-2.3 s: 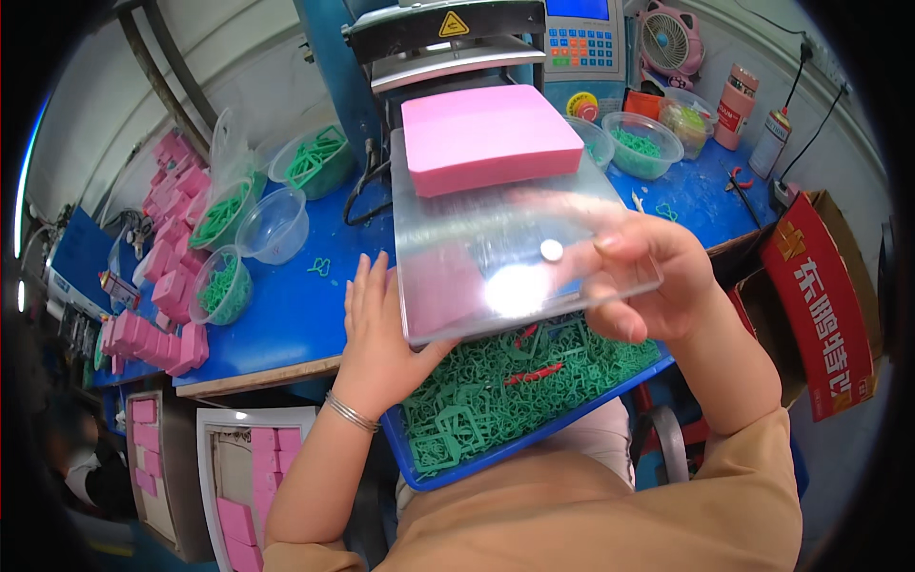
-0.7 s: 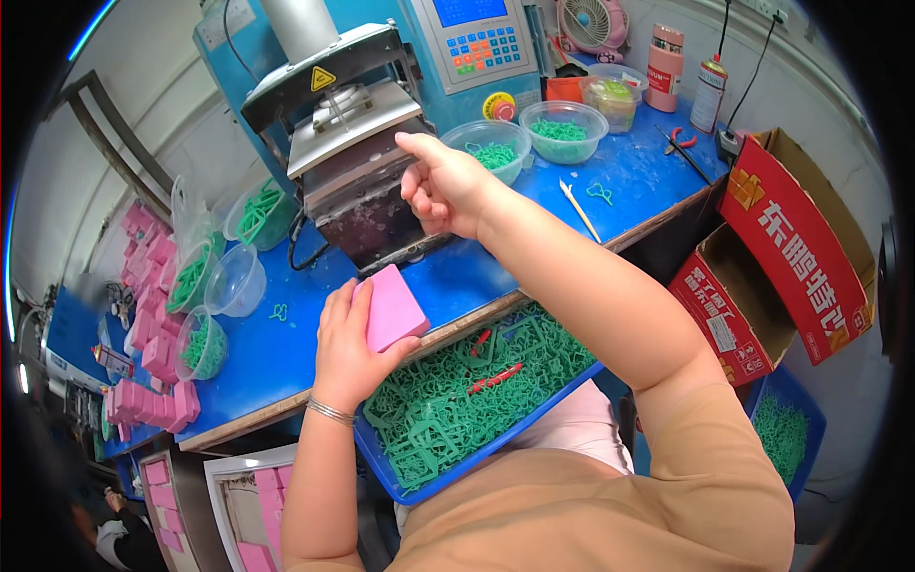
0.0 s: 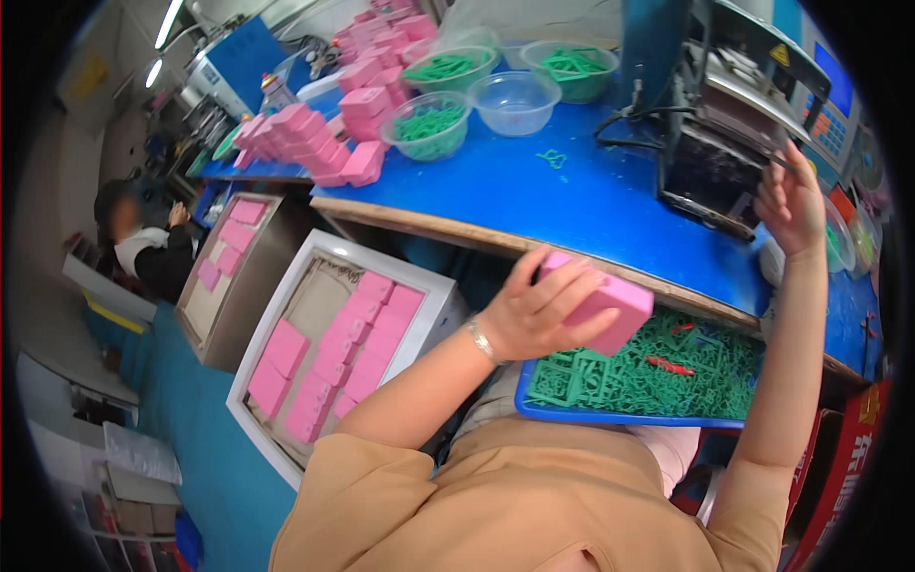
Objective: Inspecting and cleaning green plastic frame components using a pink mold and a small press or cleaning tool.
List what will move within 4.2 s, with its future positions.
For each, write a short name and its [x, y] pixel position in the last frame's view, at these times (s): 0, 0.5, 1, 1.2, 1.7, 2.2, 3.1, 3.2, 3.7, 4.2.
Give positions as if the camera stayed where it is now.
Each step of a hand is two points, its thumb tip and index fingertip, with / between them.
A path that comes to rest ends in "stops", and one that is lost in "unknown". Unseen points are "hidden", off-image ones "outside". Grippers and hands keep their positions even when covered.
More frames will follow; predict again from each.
pink silicone mold: [598, 300] [306, 295] [329, 279] stops
pink silicone mold: [286, 347] [286, 347] [291, 341] [285, 341] [262, 319] [574, 399] [606, 394] [612, 377] [602, 359] [598, 397]
green plastic frame: hidden hidden hidden hidden hidden hidden [577, 395] [565, 376] [550, 342] [567, 375]
left hand: [587, 329]/[605, 300] [306, 276]/[286, 304] [315, 339]/[284, 315] [304, 361]/[276, 339] [247, 325]/[259, 327] [533, 350]/[546, 339] [564, 430]/[582, 382] [537, 384]/[574, 376] [519, 335]/[519, 336] [562, 348]/[547, 364]
right hand: [790, 143]/[782, 178] [798, 154]/[790, 182] [801, 157]/[793, 183] [799, 155]/[791, 182] [740, 312]/[722, 337] [539, 446]/[591, 324] [613, 408]/[610, 347] [644, 389]/[613, 344] [603, 382]/[626, 330] [580, 402]/[596, 361]

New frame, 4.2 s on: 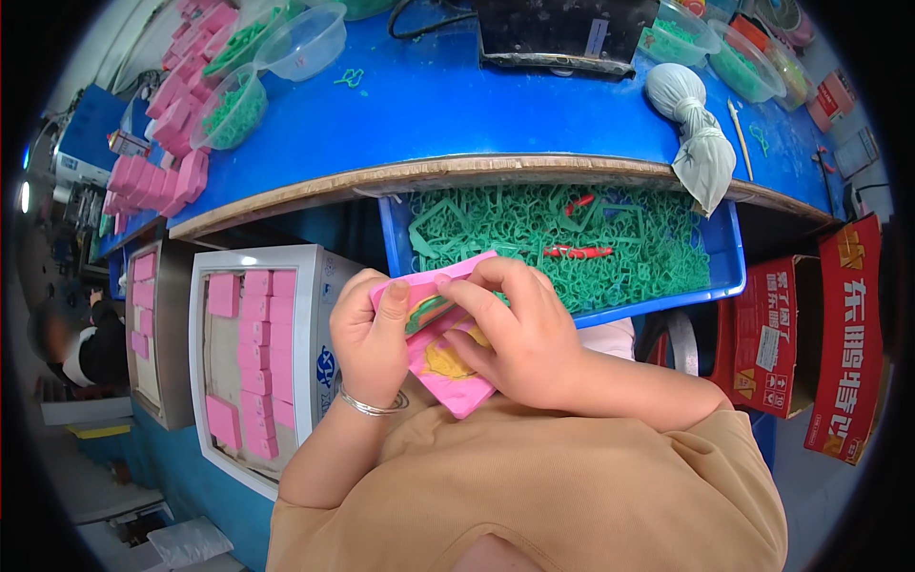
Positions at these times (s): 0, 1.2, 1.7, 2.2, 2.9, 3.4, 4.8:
pink silicone mold: [446, 336] [454, 334] [453, 332] [478, 342] [499, 355] stops
green plastic frame: [426, 310] [439, 316] [459, 336] [504, 274] [488, 308] [484, 317] [483, 325]
left hand: [403, 283]/[405, 304] [398, 277]/[418, 294] [378, 269]/[403, 274] [440, 316]/[436, 307] [407, 335]/[459, 313] [433, 336]/[461, 330] [427, 333]/[455, 344]
right hand: [463, 334]/[450, 285] [477, 327]/[476, 312] [500, 370]/[502, 359] [558, 276]/[557, 281] [548, 311]/[551, 300] [545, 312]/[546, 309] [543, 315]/[544, 314]

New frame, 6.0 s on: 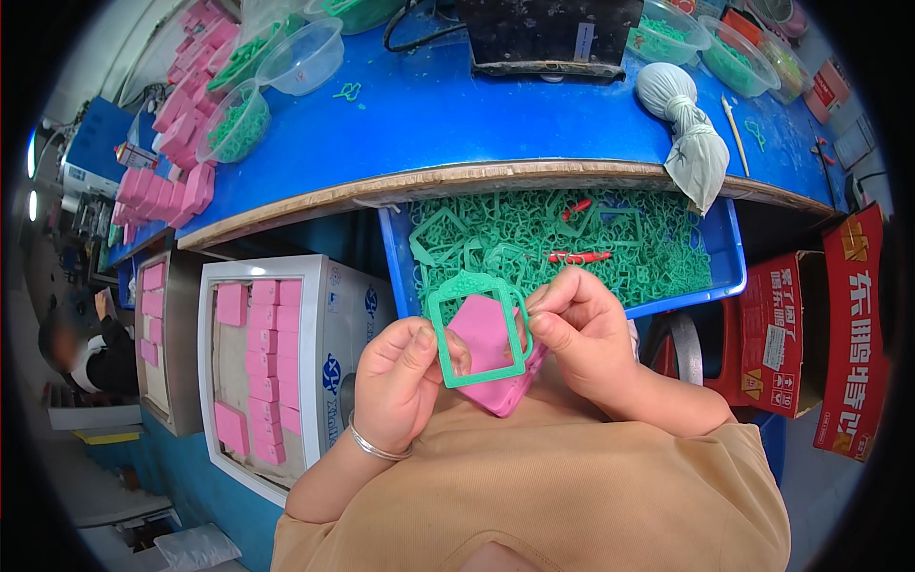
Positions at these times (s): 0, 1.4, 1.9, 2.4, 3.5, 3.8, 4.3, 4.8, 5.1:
pink silicone mold: [495, 357] [487, 354] [482, 331] [473, 318] [519, 201] [466, 157] [449, 138] [444, 125] [454, 125]
green plastic frame: [478, 329] [292, 158] [205, 61] hidden hidden hidden hidden hidden hidden
white cloth powder pouch: [683, 122] [683, 122] [683, 122] [683, 122] [683, 122] [683, 122] [683, 122] [683, 122] [659, 112]
right hand: [537, 322]/[544, 314] [486, 340]/[489, 296] [494, 296]/[480, 275] [496, 281]/[484, 268] [611, 112]/[532, 124] [575, 122]/[552, 113] [558, 154]/[549, 124] [573, 121]/[597, 78] [655, 141]/[675, 93]

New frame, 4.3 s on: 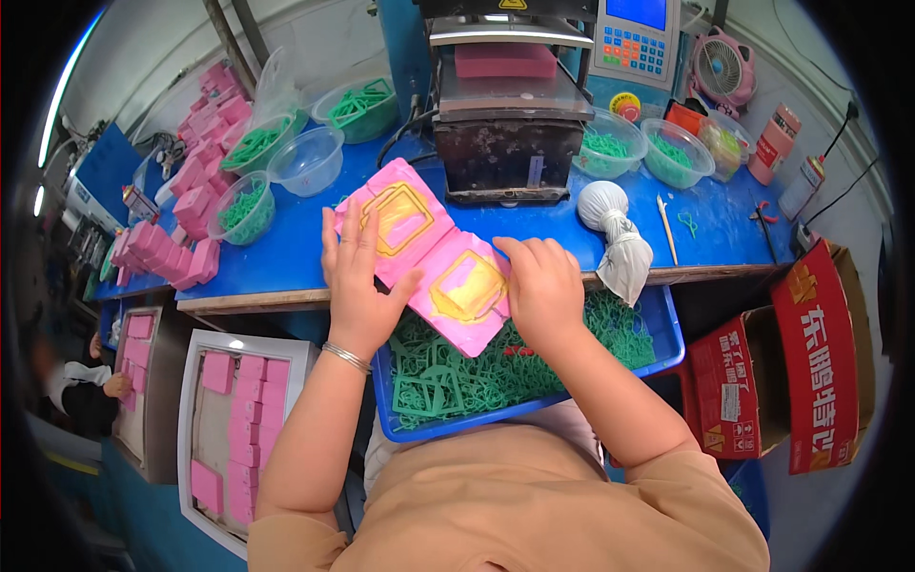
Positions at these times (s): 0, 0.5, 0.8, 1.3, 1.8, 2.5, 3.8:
pink silicone mold: [426, 257] [422, 246] [431, 248] [427, 243] [424, 250] [432, 245] [481, 387]
white cloth powder pouch: [615, 229] [615, 229] [593, 227] [480, 291] [475, 231] [539, 204] [606, 223]
left hand: [407, 266]/[378, 211] [457, 336]/[375, 221] [464, 337]/[374, 224] [463, 332]/[385, 223] [459, 331]/[384, 225] [458, 330]/[389, 225] [468, 433]/[456, 341]
right hand: [511, 269]/[504, 245] [523, 241]/[543, 204] [589, 251]/[606, 209] [521, 310]/[504, 279] [489, 272]/[473, 234] [526, 253]/[528, 211] [512, 385]/[527, 354]

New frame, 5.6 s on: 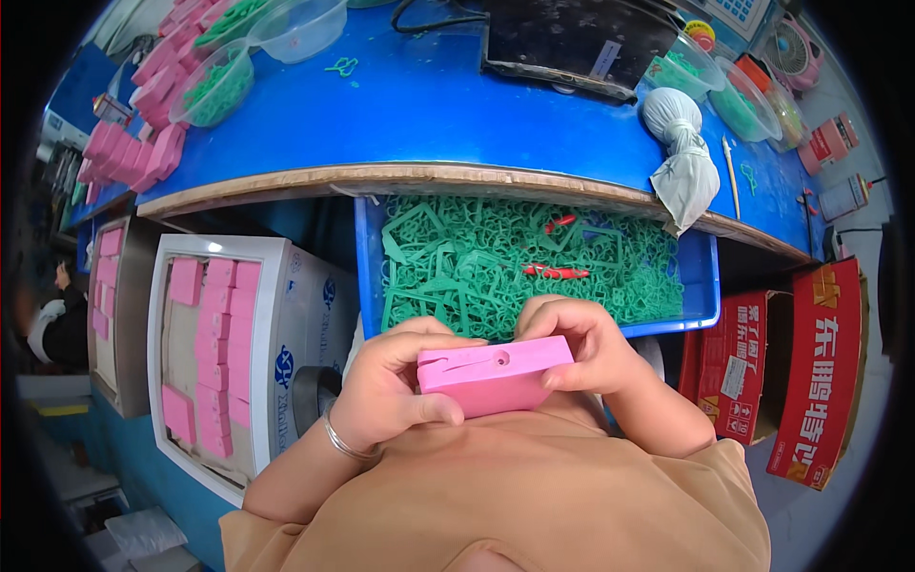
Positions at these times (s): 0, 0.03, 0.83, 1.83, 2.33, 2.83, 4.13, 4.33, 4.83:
clear acrylic plate: outside outside outside outside outside [620, 33] [610, 254] [612, 301] [591, 276]
pink silicone mold: outside outside outside outside outside outside [559, 76] stops
pink silicone mold: [495, 376] [495, 376] [482, 369] [508, 293] [380, 253] [281, 198] [594, 320] [585, 359] [581, 195]
left hand: [468, 423]/[475, 344] [469, 424]/[475, 344] [497, 388]/[495, 347] [488, 364]/[436, 250] [291, 335]/[446, 177] [267, 271]/[338, 161] [593, 391]/[735, 340] [597, 409]/[746, 411] [492, 198]/[420, 69]
right hand: [537, 393]/[524, 356] [538, 392]/[525, 355] [493, 387]/[477, 340] [526, 323]/[520, 270] [678, 59]/[570, 75] [714, 98]/[636, 85] [571, 390]/[540, 355] [570, 398]/[534, 364] [646, 355]/[593, 351]

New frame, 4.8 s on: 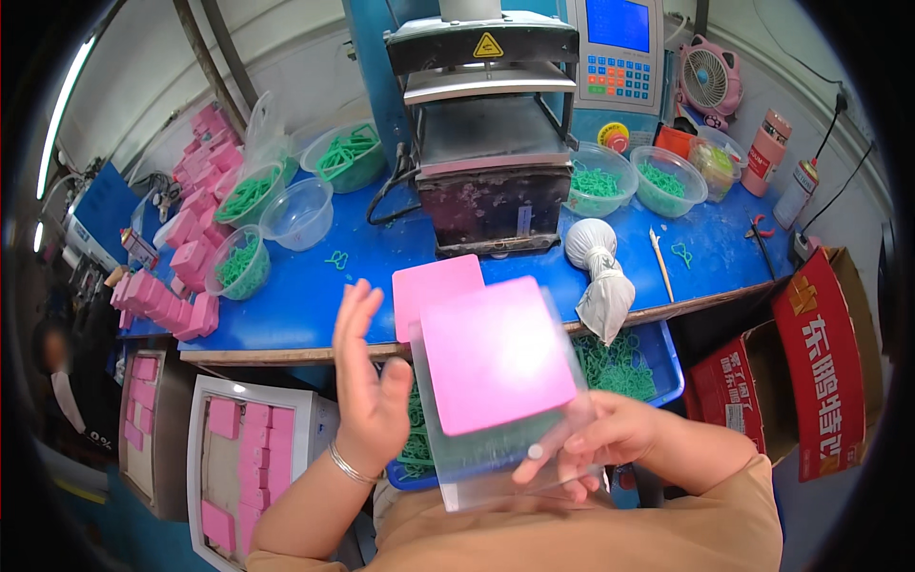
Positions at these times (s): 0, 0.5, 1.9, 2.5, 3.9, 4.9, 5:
clear acrylic plate: [503, 408] [502, 175] [484, 149] [487, 137] [492, 149] stops
pink silicone mold: [436, 286] [436, 286] [465, 300] [202, 458] [219, 452] stops
pink silicone mold: [496, 355] [496, 128] [485, 133] [489, 123] stops
pink silicone mold: [217, 528] [217, 528] [217, 528] [217, 528] [328, 437] [470, 356] [472, 350]
left hand: [434, 374]/[382, 292] [484, 346]/[467, 255] [478, 348]/[461, 262] [206, 437]/[201, 445] [363, 484]/[276, 408] [383, 361]/[395, 313] [396, 353]/[379, 292]
right hand: [575, 446]/[534, 451] [579, 175]/[542, 172] [528, 132]/[518, 173] [563, 122]/[559, 159] [431, 437]/[389, 360] [561, 343]/[496, 289] [554, 344]/[496, 292]

